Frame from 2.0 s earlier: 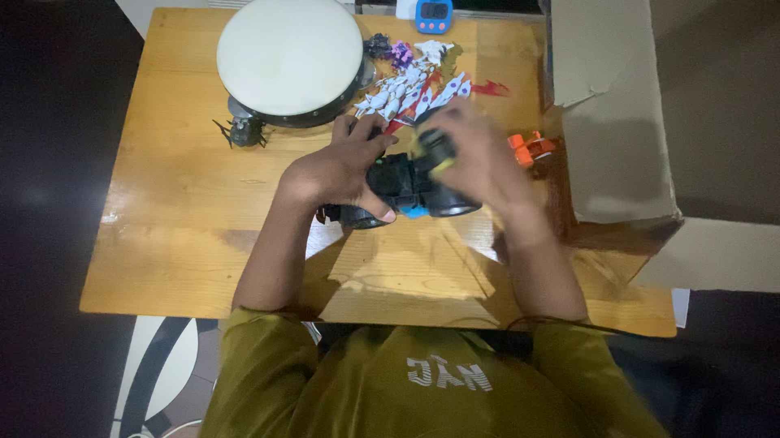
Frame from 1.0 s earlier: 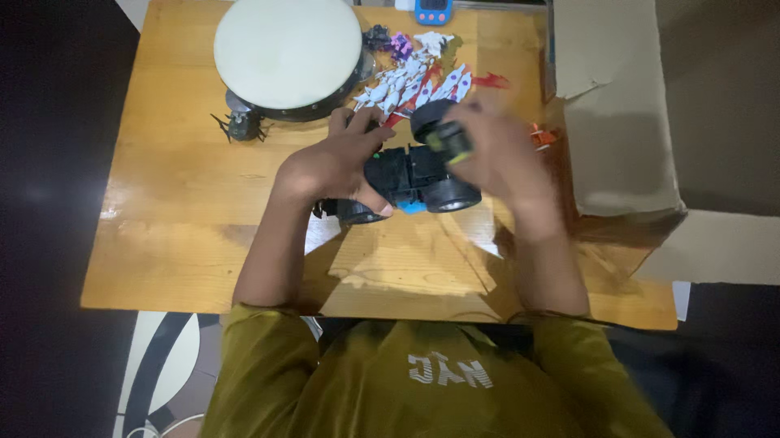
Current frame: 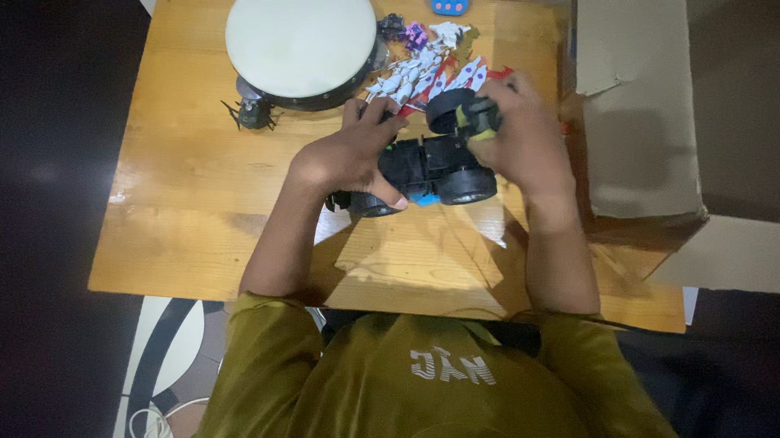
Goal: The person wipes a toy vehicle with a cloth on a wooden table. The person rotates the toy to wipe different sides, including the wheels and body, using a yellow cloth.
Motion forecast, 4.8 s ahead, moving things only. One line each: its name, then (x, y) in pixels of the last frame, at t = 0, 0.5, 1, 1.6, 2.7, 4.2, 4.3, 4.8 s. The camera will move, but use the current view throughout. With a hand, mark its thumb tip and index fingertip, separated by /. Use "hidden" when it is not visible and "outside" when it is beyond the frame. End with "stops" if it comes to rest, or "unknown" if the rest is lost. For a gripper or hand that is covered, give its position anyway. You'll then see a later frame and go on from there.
toy construction truck with black wheels: (422, 165) (420, 166) (413, 174) (410, 181) (421, 165) (420, 164) (418, 167) (421, 186)
yellow and dark gray cloth: (478, 118) (467, 121) (427, 147) (420, 153) (465, 121) (461, 129) (458, 131) (459, 114)
left hand: (397, 214)/(400, 120) (397, 214)/(401, 120) (395, 214)/(402, 123) (397, 214)/(403, 123) (398, 214)/(403, 120) (380, 225)/(374, 141) (380, 217)/(376, 145) (366, 185)/(365, 149)
right hand: (456, 146)/(458, 104) (452, 151)/(455, 109) (430, 169)/(424, 131) (424, 169)/(417, 134) (468, 151)/(474, 107) (454, 161)/(455, 122) (453, 163)/(455, 119) (440, 139)/(461, 96)

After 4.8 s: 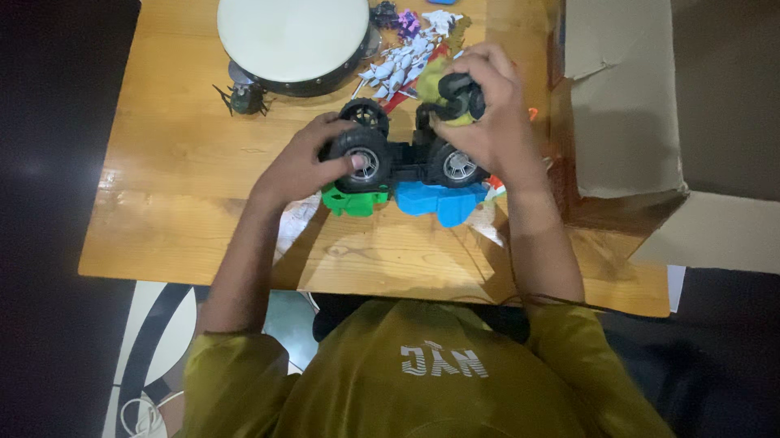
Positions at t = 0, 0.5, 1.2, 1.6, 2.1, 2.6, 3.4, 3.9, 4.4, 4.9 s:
toy construction truck with black wheels: (414, 167) (414, 185) (423, 197) (420, 190) (422, 180) (422, 180) (422, 180) (422, 180) (422, 180) (415, 177)
yellow and dark gray cloth: (452, 94) (414, 126) (404, 157) (396, 146) (339, 145) (389, 153) (360, 126) (388, 149) (351, 117) (360, 110)
left hand: (361, 166)/(360, 131) (352, 129)/(360, 145) (418, 199)/(409, 105) (386, 173)/(396, 122) (365, 168)/(350, 118) (384, 167)/(374, 118) (380, 151)/(367, 106) (392, 166)/(385, 117) (369, 142)/(353, 90) (380, 132)/(365, 83)
right hand: (433, 120)/(453, 76) (397, 161)/(447, 76) (392, 182)/(399, 100) (398, 183)/(409, 111) (434, 211)/(418, 107) outside/(439, 380) outside outside/(514, 421) (432, 226)/(428, 117) (410, 167)/(429, 112)

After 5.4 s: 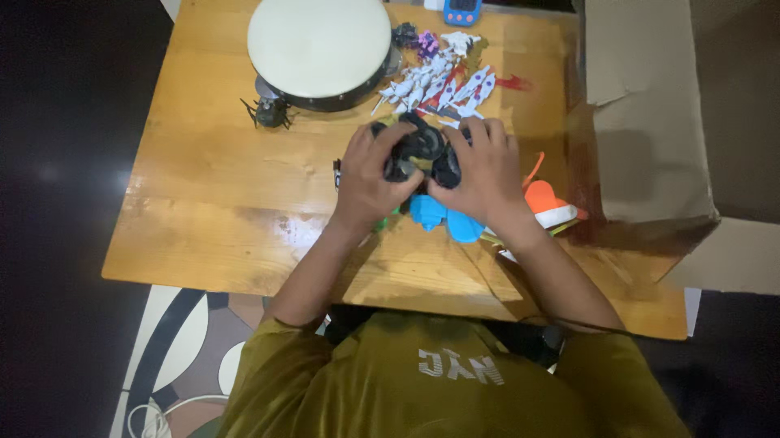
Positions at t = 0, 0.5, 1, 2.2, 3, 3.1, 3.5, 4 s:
yellow and dark gray cloth: (409, 146) (394, 139) (415, 152) (407, 185) (385, 180) (347, 163) (339, 154) (381, 177)
left hand: (402, 162)/(391, 120) (401, 166)/(396, 117) (412, 180)/(433, 134) (391, 197)/(397, 162) (392, 191)/(374, 161) (382, 182)/(353, 153) (364, 170)/(342, 140) (385, 178)/(366, 152)

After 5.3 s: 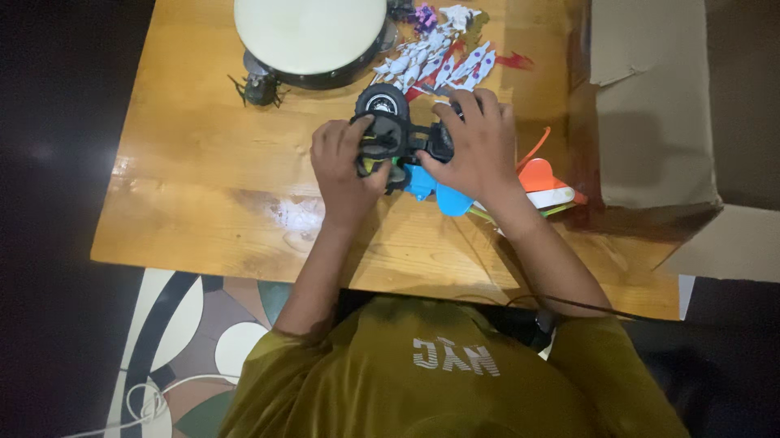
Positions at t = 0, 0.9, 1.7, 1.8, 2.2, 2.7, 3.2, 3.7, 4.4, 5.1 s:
yellow and dark gray cloth: (381, 150) (373, 118) (378, 126) (385, 124) (368, 132) (394, 161) (373, 147) (388, 129) (382, 132) (351, 131)
left hand: (380, 158)/(362, 120) (364, 135)/(378, 98) (378, 160)/(379, 125) (385, 158)/(384, 128) (373, 160)/(368, 122) (388, 182)/(381, 151) (398, 172)/(375, 148) (381, 142)/(382, 117) (401, 162)/(391, 144) (374, 147)/(349, 103)

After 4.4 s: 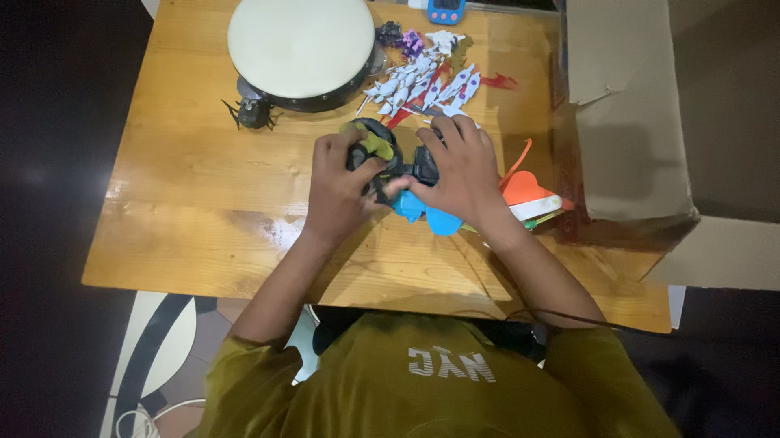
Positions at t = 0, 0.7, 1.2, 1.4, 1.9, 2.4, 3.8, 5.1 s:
yellow and dark gray cloth: (372, 153) (342, 154) (384, 182) (321, 151) (363, 158) (384, 183) (333, 172) (338, 163)
left hand: (391, 182)/(381, 165) (364, 168)/(339, 127) (376, 181)/(362, 147) (348, 164)/(331, 136) (369, 166)/(356, 135) (383, 184)/(375, 153) (355, 181)/(337, 153) (361, 170)/(341, 143)
right hand: (407, 183)/(422, 134) (409, 183)/(422, 137) (410, 181)/(421, 134) (407, 182)/(419, 138) (408, 183)/(418, 136) (411, 180)/(419, 134) (415, 163)/(420, 135) (420, 155)/(423, 129)

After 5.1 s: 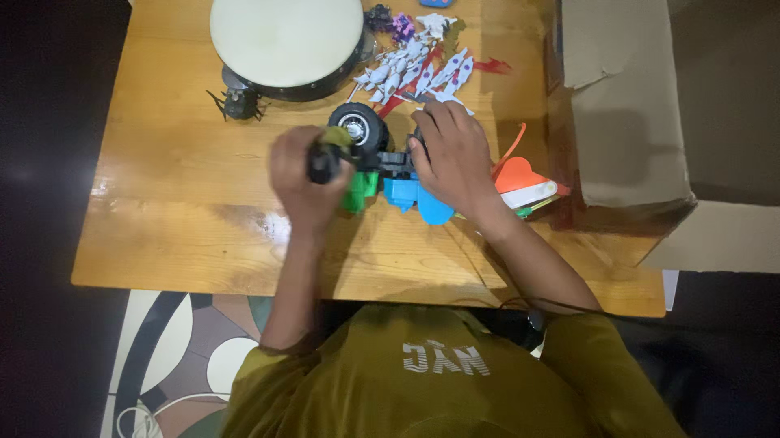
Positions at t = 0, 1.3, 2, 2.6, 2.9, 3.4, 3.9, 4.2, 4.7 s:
yellow and dark gray cloth: (329, 155) (382, 142) (335, 134) (368, 149) (322, 124) (341, 131) (365, 147) (311, 121) (316, 123)
left hand: (353, 161)/(332, 134) (389, 150)/(376, 112) (354, 143)/(338, 111) (379, 157)/(366, 130) (346, 133)/(328, 107) (356, 138)/(336, 108) (372, 148)/(358, 125) (335, 126)/(314, 99) (334, 131)/(316, 103)

